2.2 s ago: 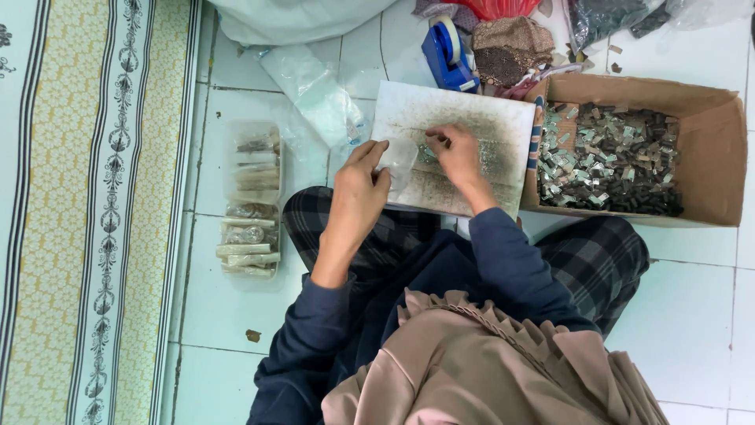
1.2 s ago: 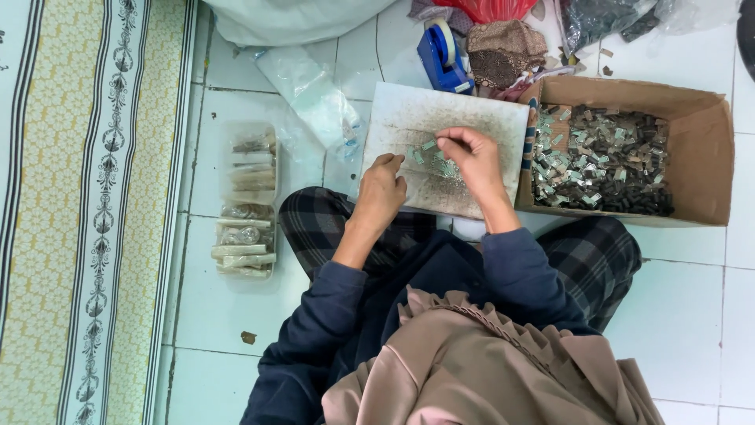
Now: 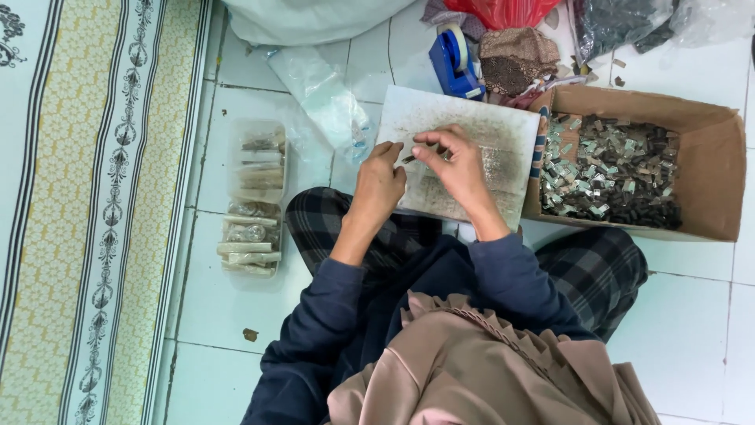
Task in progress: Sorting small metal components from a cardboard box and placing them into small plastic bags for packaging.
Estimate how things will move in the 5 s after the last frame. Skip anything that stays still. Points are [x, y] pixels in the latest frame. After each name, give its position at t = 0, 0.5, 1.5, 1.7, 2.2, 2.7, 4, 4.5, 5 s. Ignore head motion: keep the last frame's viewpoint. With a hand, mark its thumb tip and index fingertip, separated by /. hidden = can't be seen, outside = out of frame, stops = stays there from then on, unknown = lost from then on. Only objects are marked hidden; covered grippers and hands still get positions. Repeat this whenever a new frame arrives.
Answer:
small clear plastic bag: [412, 165] [411, 157] [406, 158] [403, 173] [428, 158] [426, 172] [447, 156] [441, 163] [435, 170]
left hand: [399, 164]/[400, 141] [398, 163]/[399, 132] [392, 163]/[392, 131] [388, 169]/[387, 147] [414, 167]/[415, 135] [411, 172]/[413, 147] [427, 167]/[432, 129] [424, 171]/[430, 139] [421, 175]/[425, 146]
right hand: [412, 149]/[418, 138] [430, 161]/[432, 150] [424, 153]/[426, 146] [428, 149]/[433, 146] [464, 131]/[466, 123] [453, 166]/[454, 156] [460, 173]/[458, 165] [461, 174]/[463, 168] [466, 169]/[466, 154]

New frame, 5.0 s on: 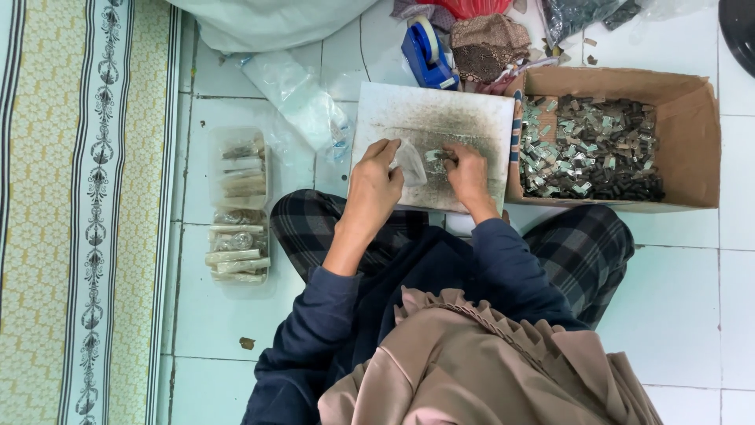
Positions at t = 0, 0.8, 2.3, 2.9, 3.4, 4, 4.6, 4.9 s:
small clear plastic bag: [409, 163] [418, 155] [426, 151] [407, 148] [429, 143] [406, 137] [402, 146] [421, 143]
small silver metal clip: hidden hidden hidden [441, 152] [436, 127] hidden hidden hidden
left hand: [396, 169]/[397, 140] [404, 157]/[404, 127] [408, 155]/[413, 124] [392, 152]/[393, 121] [412, 146]/[421, 115] [388, 144]/[388, 109] [387, 153]/[389, 122] [409, 149]/[411, 118]
right hand: [447, 160]/[445, 146] [449, 134]/[446, 119] [449, 137]/[445, 124] [453, 162]/[458, 159] [441, 135]/[446, 102] [395, 213]/[399, 223] [404, 209]/[403, 206] [436, 145]/[433, 129]

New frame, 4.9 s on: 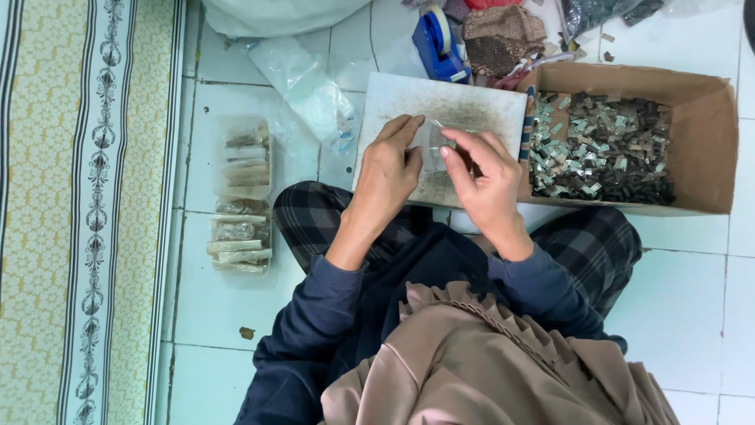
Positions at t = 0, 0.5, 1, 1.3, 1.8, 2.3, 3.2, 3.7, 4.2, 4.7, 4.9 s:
small clear plastic bag: [429, 144] [426, 137] [431, 137] [434, 139] [421, 130] [435, 128] [420, 129] [431, 127] [420, 122] [429, 121] [429, 135]
left hand: [416, 150]/[420, 117] [408, 143]/[414, 106] [411, 142]/[418, 106] [417, 136]/[423, 105] [399, 138]/[406, 99] [417, 136]/[424, 100] [400, 142]/[405, 100] [413, 129]/[418, 96] [397, 133]/[402, 92] [408, 133]/[411, 94] [412, 136]/[417, 104]
right hand: [445, 147]/[443, 130] [459, 136]/[459, 127] [455, 141]/[459, 138] [443, 125]/[447, 117] [450, 154]/[449, 142] [456, 128]/[459, 120] [433, 148]/[442, 152] [433, 111]/[443, 108] [444, 148]/[451, 138] [446, 144]/[451, 141] [467, 120]/[470, 114]

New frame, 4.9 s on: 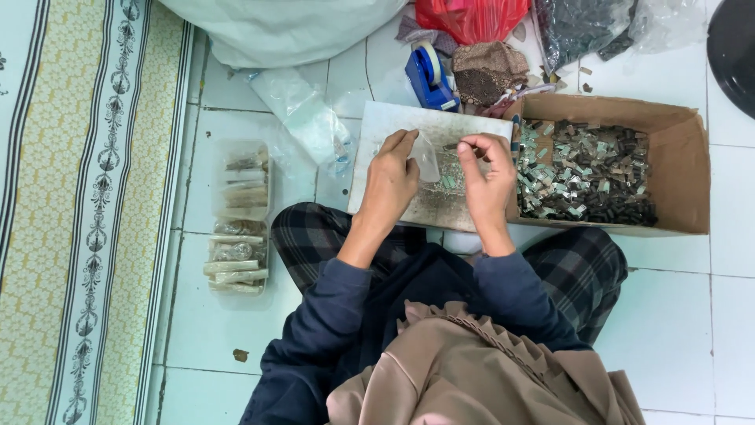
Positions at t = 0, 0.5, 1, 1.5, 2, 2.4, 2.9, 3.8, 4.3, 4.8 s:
small clear plastic bag: [425, 157] [434, 140] [443, 147] [443, 147] [421, 152] [427, 145] [409, 143] [435, 88] [425, 205] [429, 206]
left hand: [409, 158]/[414, 129] [412, 154]/[419, 114] [421, 154]/[428, 120] [422, 152]/[428, 118] [405, 154]/[409, 124] [411, 152]/[412, 117] [395, 144]/[391, 113] [369, 154]/[369, 133] [397, 223]/[410, 191] [413, 226]/[424, 213]
right hand: [460, 144]/[463, 139] [470, 156]/[469, 148] [453, 181]/[460, 173] [464, 128]/[469, 120] [443, 184]/[447, 176] [459, 155]/[464, 151] [441, 165]/[437, 132] [441, 105]/[438, 100] [432, 207]/[426, 199] [444, 231]/[433, 220]

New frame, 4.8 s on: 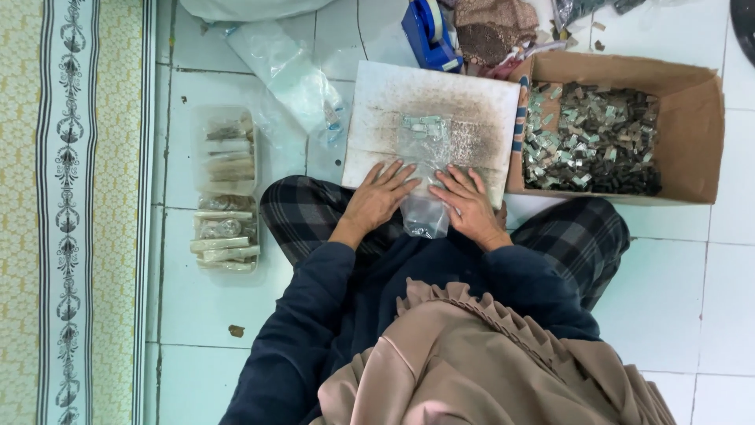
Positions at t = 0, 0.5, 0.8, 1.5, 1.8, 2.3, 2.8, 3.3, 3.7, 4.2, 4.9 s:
small clear plastic bag: [425, 174] [425, 167] [424, 162] [423, 170] [423, 176] [422, 155] stops
left hand: [408, 195]/[420, 181] [406, 197]/[422, 178] [407, 197]/[421, 179] [408, 201]/[422, 181] [403, 204]/[421, 186] [402, 179]/[399, 151] [422, 194]/[422, 164] [415, 189]/[416, 178] [416, 187]/[416, 182] [410, 187]/[412, 183] [407, 168]/[406, 164]
right hand: [441, 200]/[429, 189] [412, 223]/[402, 207] [403, 226]/[403, 226] [439, 231]/[433, 223] [435, 211]/[427, 198] [439, 178]/[452, 148] [433, 177]/[433, 159] [420, 188]/[437, 164] [420, 192]/[437, 167] [422, 198]/[433, 169] [435, 171]/[442, 168]

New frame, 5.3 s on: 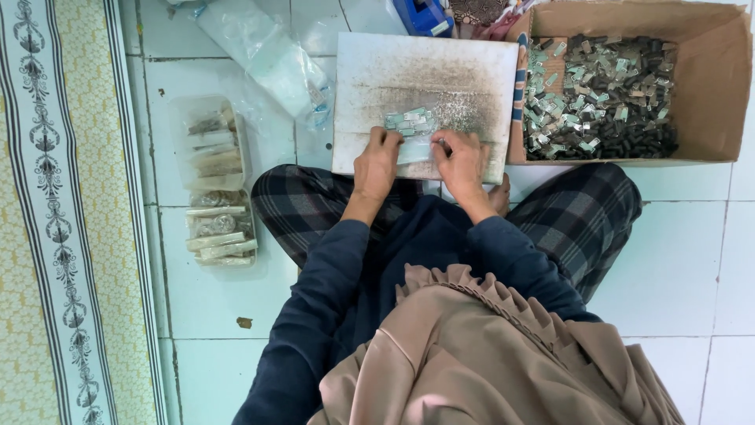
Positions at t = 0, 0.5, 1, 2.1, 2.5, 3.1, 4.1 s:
left hand: [395, 145]/[399, 141] [404, 164]/[406, 153] [399, 156]/[392, 155] [401, 156]/[395, 145] [400, 143]/[387, 146] [400, 139]/[406, 134] [399, 135]/[402, 132]
right hand: [431, 148]/[435, 142] [433, 156]/[439, 144] [437, 151]/[440, 147] [435, 153]/[440, 141] [435, 137]/[445, 135] [434, 126]/[448, 124] [444, 17]/[449, 18]

